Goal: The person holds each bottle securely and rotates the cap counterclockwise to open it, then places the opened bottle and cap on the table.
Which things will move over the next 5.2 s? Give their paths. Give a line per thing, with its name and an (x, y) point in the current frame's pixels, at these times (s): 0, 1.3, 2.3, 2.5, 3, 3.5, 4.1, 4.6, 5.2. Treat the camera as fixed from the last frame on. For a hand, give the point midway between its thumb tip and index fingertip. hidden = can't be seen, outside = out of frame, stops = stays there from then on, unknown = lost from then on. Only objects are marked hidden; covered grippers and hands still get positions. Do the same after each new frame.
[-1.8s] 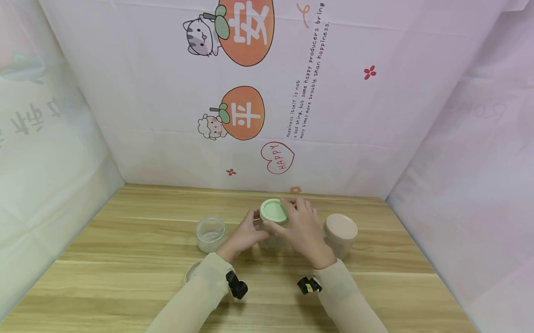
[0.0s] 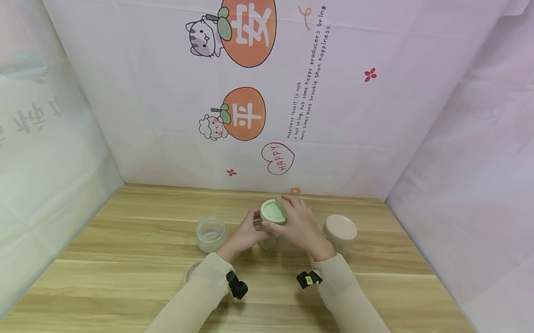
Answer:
light green jar lid: (275, 212) (275, 209) (284, 220) (285, 225) (288, 234) (290, 247) (287, 272) (280, 272) (275, 273)
right hand: (274, 210) (273, 207) (281, 219) (284, 222) (288, 231) (289, 245) (289, 271) (285, 272) (280, 272)

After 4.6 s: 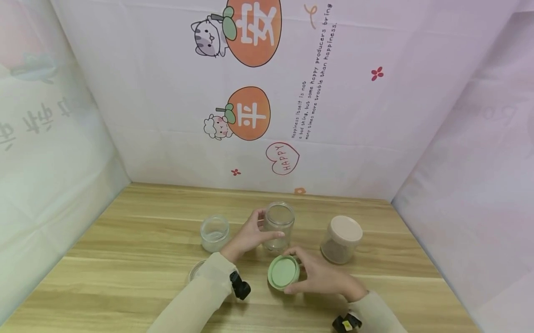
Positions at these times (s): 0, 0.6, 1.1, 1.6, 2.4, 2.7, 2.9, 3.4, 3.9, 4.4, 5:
left hand: (280, 221) (280, 220) (280, 220) (280, 221) (279, 217) (278, 212) (281, 210) (290, 207) (311, 215) (335, 230) (338, 237)
right hand: (289, 272) (284, 272) (282, 275) (282, 273) (293, 248) (298, 242) (303, 239) (318, 233) (332, 228) (345, 224) (349, 220)

